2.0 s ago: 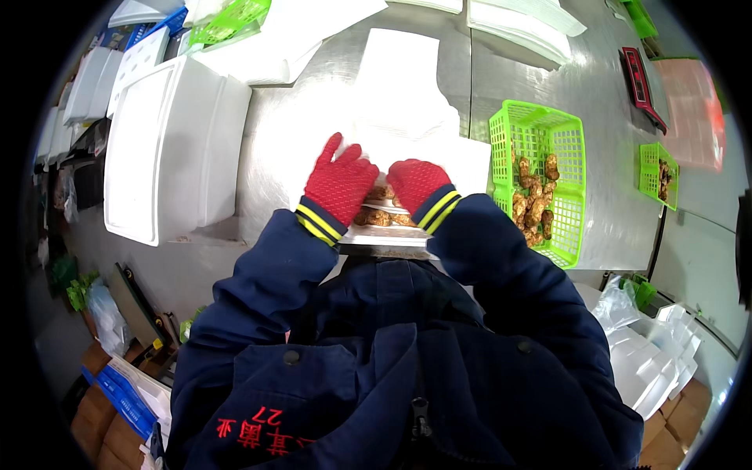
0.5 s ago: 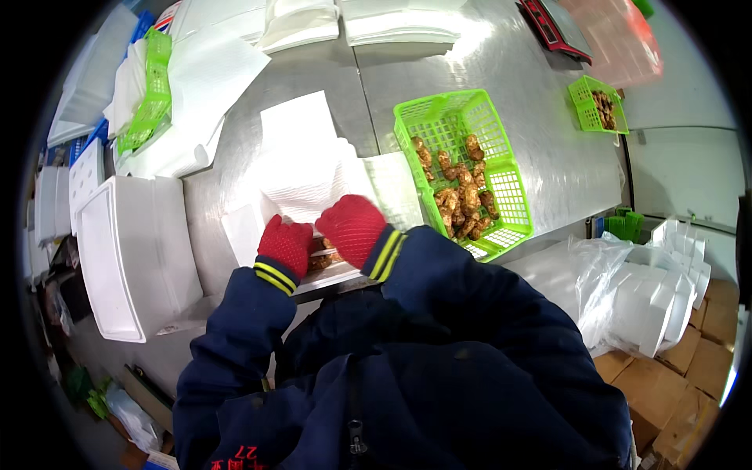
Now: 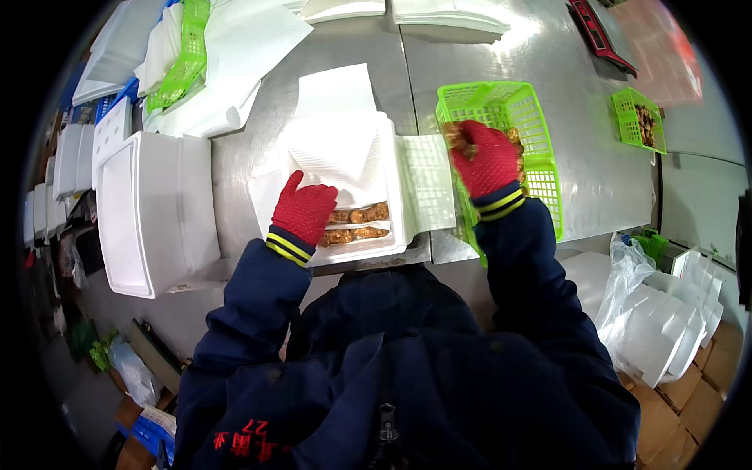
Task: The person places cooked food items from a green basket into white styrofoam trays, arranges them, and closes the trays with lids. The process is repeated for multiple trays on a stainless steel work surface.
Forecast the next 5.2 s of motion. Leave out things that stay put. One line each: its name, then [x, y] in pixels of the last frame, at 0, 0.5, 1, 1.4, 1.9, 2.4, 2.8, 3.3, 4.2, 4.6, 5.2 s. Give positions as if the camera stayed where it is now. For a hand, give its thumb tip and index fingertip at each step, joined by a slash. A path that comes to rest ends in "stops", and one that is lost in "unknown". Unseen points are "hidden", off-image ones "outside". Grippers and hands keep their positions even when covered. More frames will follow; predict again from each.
slender brown mushroom: [458, 139] [364, 196] stops
brown mushroom: hidden hidden [467, 167] [455, 151] hidden hidden hidden hidden hidden hidden [335, 198]
short brown mushroom: [515, 141] [515, 141] [515, 141] [515, 141] [515, 141] [515, 141] [515, 141] [515, 141] hidden hidden [528, 154]
left hand: [328, 203]/[332, 193] [335, 212]/[338, 200] [361, 200]/[376, 184] [361, 195]/[358, 171] [326, 199]/[329, 189] [331, 174]/[331, 170] [332, 174]/[332, 172] [325, 199]/[323, 194] [333, 198]/[340, 187] [354, 180]/[360, 161] [333, 163]/[332, 143]
right hand: [450, 150]/[451, 134] [395, 181]/[374, 167] [463, 167]/[471, 160] [460, 177]/[469, 156] [367, 194]/[364, 189] [359, 169]/[360, 164] [360, 175]/[361, 170] [363, 189]/[354, 179] [366, 180]/[363, 173] [528, 140]/[529, 127] [518, 161]/[533, 143]

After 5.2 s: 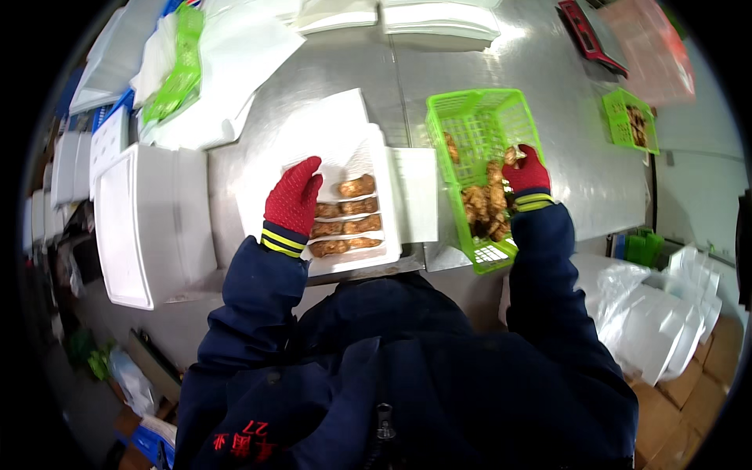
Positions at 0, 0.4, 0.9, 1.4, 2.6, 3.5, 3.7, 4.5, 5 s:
short brown mushroom: [511, 156] [313, 175] hidden hidden [318, 196] stops
tan brown mushroom: hidden hidden hidden hidden hidden [450, 180] [453, 172] [364, 170] [351, 173]
left hand: [319, 179]/[317, 160] [314, 189]/[313, 166] [313, 194]/[315, 192] [321, 176]/[320, 170] [302, 182]/[305, 167] [297, 186]/[299, 178] [302, 184]/[304, 174] [333, 184]/[337, 171] [356, 184]/[361, 161]
right hand: [501, 163]/[515, 145] [343, 180]/[328, 161] [344, 173]/[348, 170] [342, 174]/[340, 170] [510, 215]/[517, 198] [473, 190]/[466, 183] [474, 174]/[456, 159] [439, 167]/[430, 147] [465, 230]/[459, 217]

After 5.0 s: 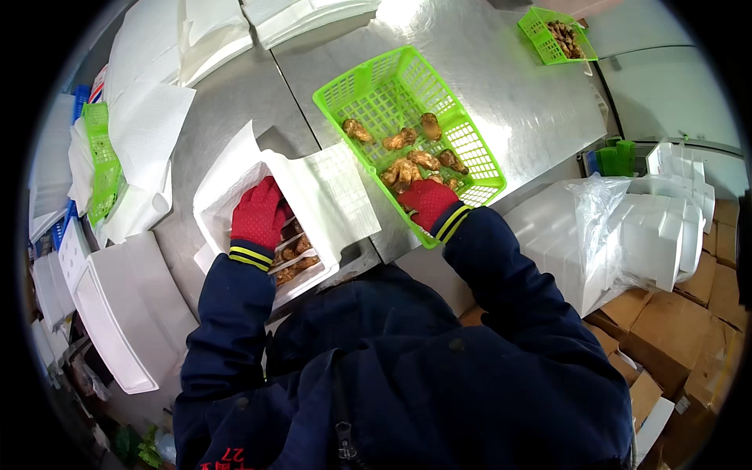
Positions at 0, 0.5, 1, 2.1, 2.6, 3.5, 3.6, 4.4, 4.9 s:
long white embossed paper sheet: [237, 182] [237, 182] [237, 182] [249, 183] [252, 187] [250, 184] [247, 186] stops
tan brown mushroom: [266, 200] [252, 210] stops
dark brown mushroom: [405, 195] [269, 216] hidden [268, 199] stops
left hand: [285, 206]/[283, 182] [204, 226]/[192, 216] [216, 225]/[199, 215] [234, 210]/[224, 202] [243, 215]/[224, 215] [255, 214]/[253, 197] [253, 216]/[250, 205] [251, 210]/[248, 199] [242, 210]/[238, 199]
right hand: [413, 211]/[402, 200] [283, 216]/[266, 203] [266, 208]/[248, 201] [274, 177]/[288, 153] [277, 182]/[288, 158] [271, 177]/[277, 157] [265, 197]/[264, 181] [449, 177]/[450, 168] [421, 197]/[421, 190]

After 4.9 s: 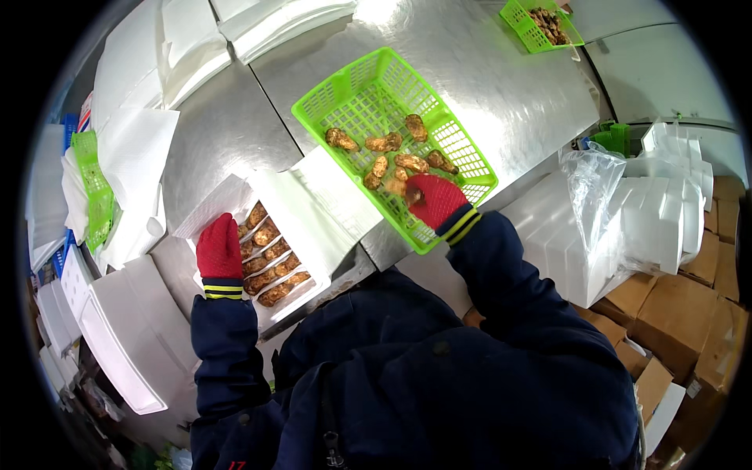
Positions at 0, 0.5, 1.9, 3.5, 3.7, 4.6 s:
thin translucent white sheet: hidden hidden hidden [63, 214] [63, 214] [82, 186]
left hand: [233, 228]/[228, 217] [222, 226]/[218, 215] [214, 236]/[190, 227] [227, 247]/[200, 235] [218, 241]/[194, 229] [95, 203]/[92, 212]
right hand: [411, 201]/[410, 193] [399, 160]/[395, 152] [258, 194]/[256, 171] [282, 197]/[272, 158] [281, 193]/[271, 157] [288, 206]/[278, 173]

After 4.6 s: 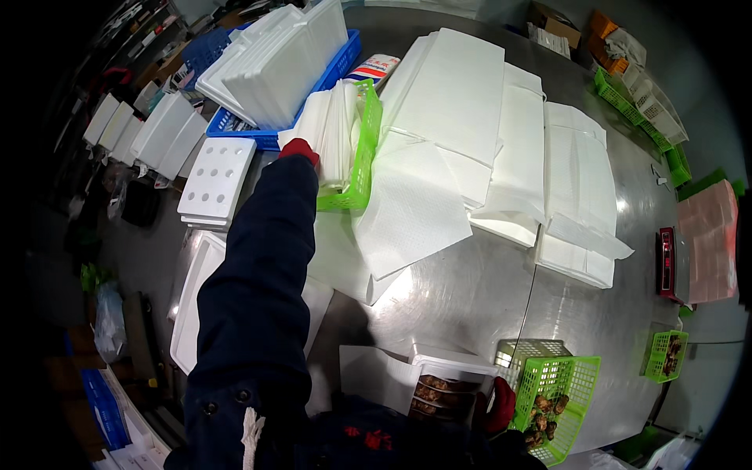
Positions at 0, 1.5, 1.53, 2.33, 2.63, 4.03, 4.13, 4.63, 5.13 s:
thin translucent white sheet: [323, 127] [235, 148] [245, 164] [436, 381] [455, 408] [444, 385] [444, 382] [436, 400] [436, 400]
left hand: [317, 156]/[303, 154] [94, 131]/[121, 90] [77, 155]/[103, 100] [393, 379]/[410, 348] [441, 412]/[445, 386] [430, 412]/[455, 388] [429, 408]/[455, 384] [428, 380]/[428, 360] [423, 384]/[426, 361]
right hand: [479, 398]/[498, 381] [489, 375]/[514, 352] [493, 369]/[522, 343] [436, 414]/[427, 385] [444, 436]/[450, 399] [438, 424]/[433, 416] [440, 420]/[436, 414] [493, 393]/[490, 380] [566, 236]/[574, 198]

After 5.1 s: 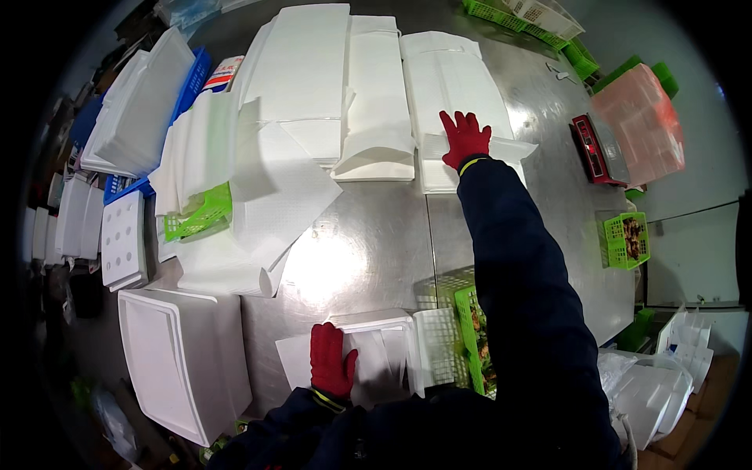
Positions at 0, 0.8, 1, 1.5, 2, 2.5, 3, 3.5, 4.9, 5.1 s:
long white embossed paper sheet: [458, 106] [425, 271] [415, 281] [373, 318] [359, 293] [369, 329] stops
golden brown mushroom: hidden hidden hidden hidden hidden hidden hidden [405, 408] [364, 398] [370, 395]
left hand: [352, 355]/[339, 332] [379, 376]/[372, 338] [343, 357]/[340, 344] [310, 398]/[325, 391] [337, 386]/[343, 381] [350, 403]/[354, 400] [382, 410]/[390, 400] [380, 411]/[377, 393] [353, 399]/[357, 390] [359, 399]/[364, 392]
right hand: [451, 155]/[446, 115] [394, 388]/[386, 363] [441, 365]/[414, 352] [453, 386]/[435, 375] [416, 374]/[410, 372] [408, 404]/[408, 401] [491, 342]/[492, 328] [423, 409]/[417, 401] [383, 401]/[370, 394] [400, 396]/[393, 392]

